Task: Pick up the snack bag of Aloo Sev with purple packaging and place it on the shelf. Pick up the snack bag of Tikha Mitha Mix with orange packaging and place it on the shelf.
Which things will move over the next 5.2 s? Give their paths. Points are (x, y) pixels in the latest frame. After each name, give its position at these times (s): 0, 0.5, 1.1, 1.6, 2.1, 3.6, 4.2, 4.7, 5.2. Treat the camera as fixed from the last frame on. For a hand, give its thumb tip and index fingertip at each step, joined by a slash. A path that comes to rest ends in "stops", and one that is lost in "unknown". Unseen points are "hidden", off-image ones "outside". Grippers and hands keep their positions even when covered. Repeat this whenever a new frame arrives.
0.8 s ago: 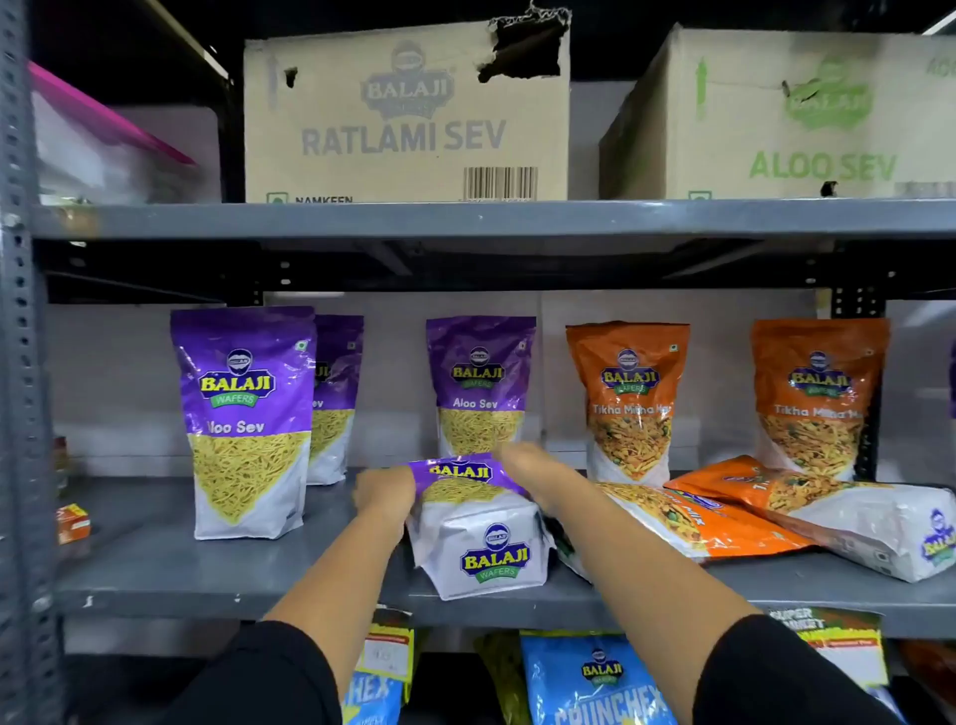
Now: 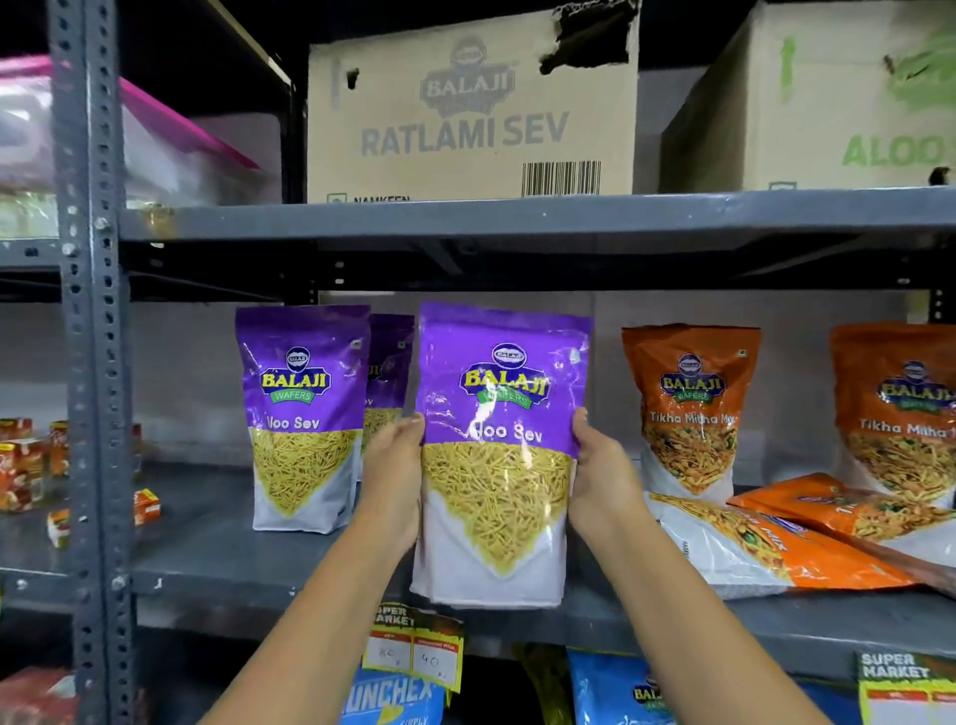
purple Aloo Sev snack bag: (499, 453) (498, 424) (478, 425) stops
orange Tikha Mitha Mix snack bag: (751, 544) (751, 544) (751, 544) (737, 543) (729, 542) (686, 436) stops
orange Tikha Mitha Mix snack bag: (874, 522) (874, 522) (874, 522) (874, 522) (874, 522) (874, 522) (886, 546) (901, 477) (897, 451)
left hand: (426, 419)/(435, 421) (422, 405)/(430, 408) (423, 403)/(410, 379) (677, 485)/(666, 483) (650, 499)/(655, 510) (611, 475)/(617, 471) (868, 519)/(863, 520) (876, 438)/(918, 462) (859, 423)/(893, 436)
right hand: (564, 411)/(543, 417) (565, 401)/(548, 400) (614, 406)/(614, 389) (798, 549)/(841, 551) (799, 557)/(783, 552) (756, 420)/(729, 430) (948, 495)/outside outside outside

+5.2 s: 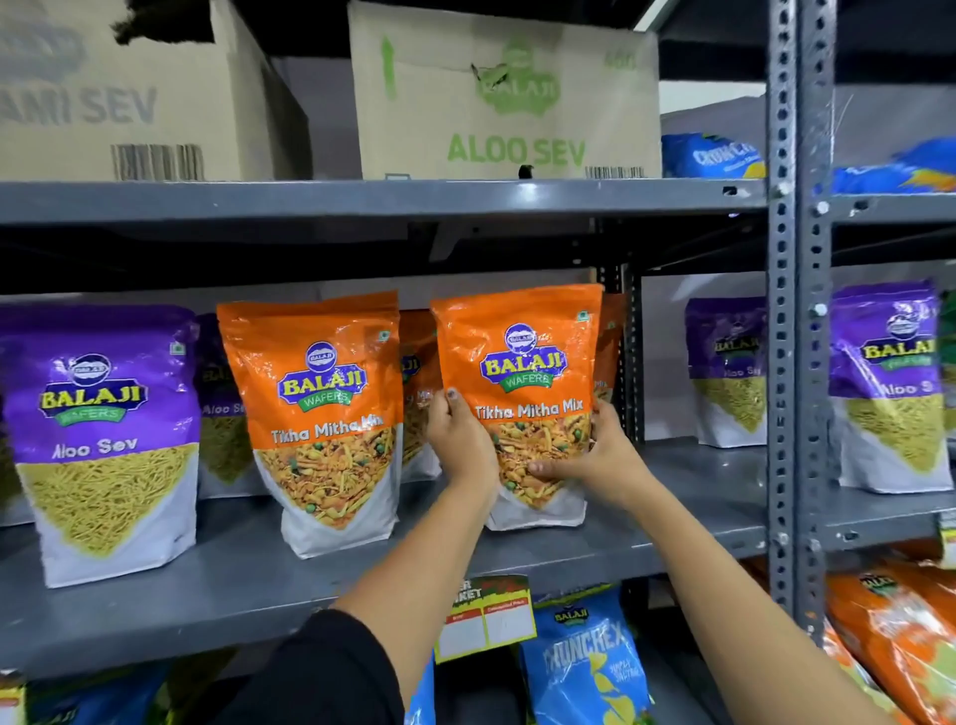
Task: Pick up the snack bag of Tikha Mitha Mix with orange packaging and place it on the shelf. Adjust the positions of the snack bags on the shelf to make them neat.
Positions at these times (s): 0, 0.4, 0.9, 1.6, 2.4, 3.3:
purple Aloo Sev snack bag: (99, 444) (99, 444) (99, 444) (99, 444) (99, 444) (170, 433)
orange Tikha Mitha Mix snack bag: (323, 423) (323, 423) (323, 423) (328, 421) (384, 416) (363, 416)
orange Tikha Mitha Mix snack bag: (526, 407) (528, 406) (581, 403) (601, 402) stops
left hand: (449, 389)/(478, 397) (493, 460)/(498, 456) (540, 474)/(531, 438) (292, 480)/(286, 467) (309, 467)/(308, 460) (100, 505)/(115, 499)
right hand: (529, 472)/(572, 402) (558, 513)/(581, 442) (628, 477)/(636, 438) (409, 464)/(419, 449) (445, 438)/(443, 453) (207, 484)/(217, 488)

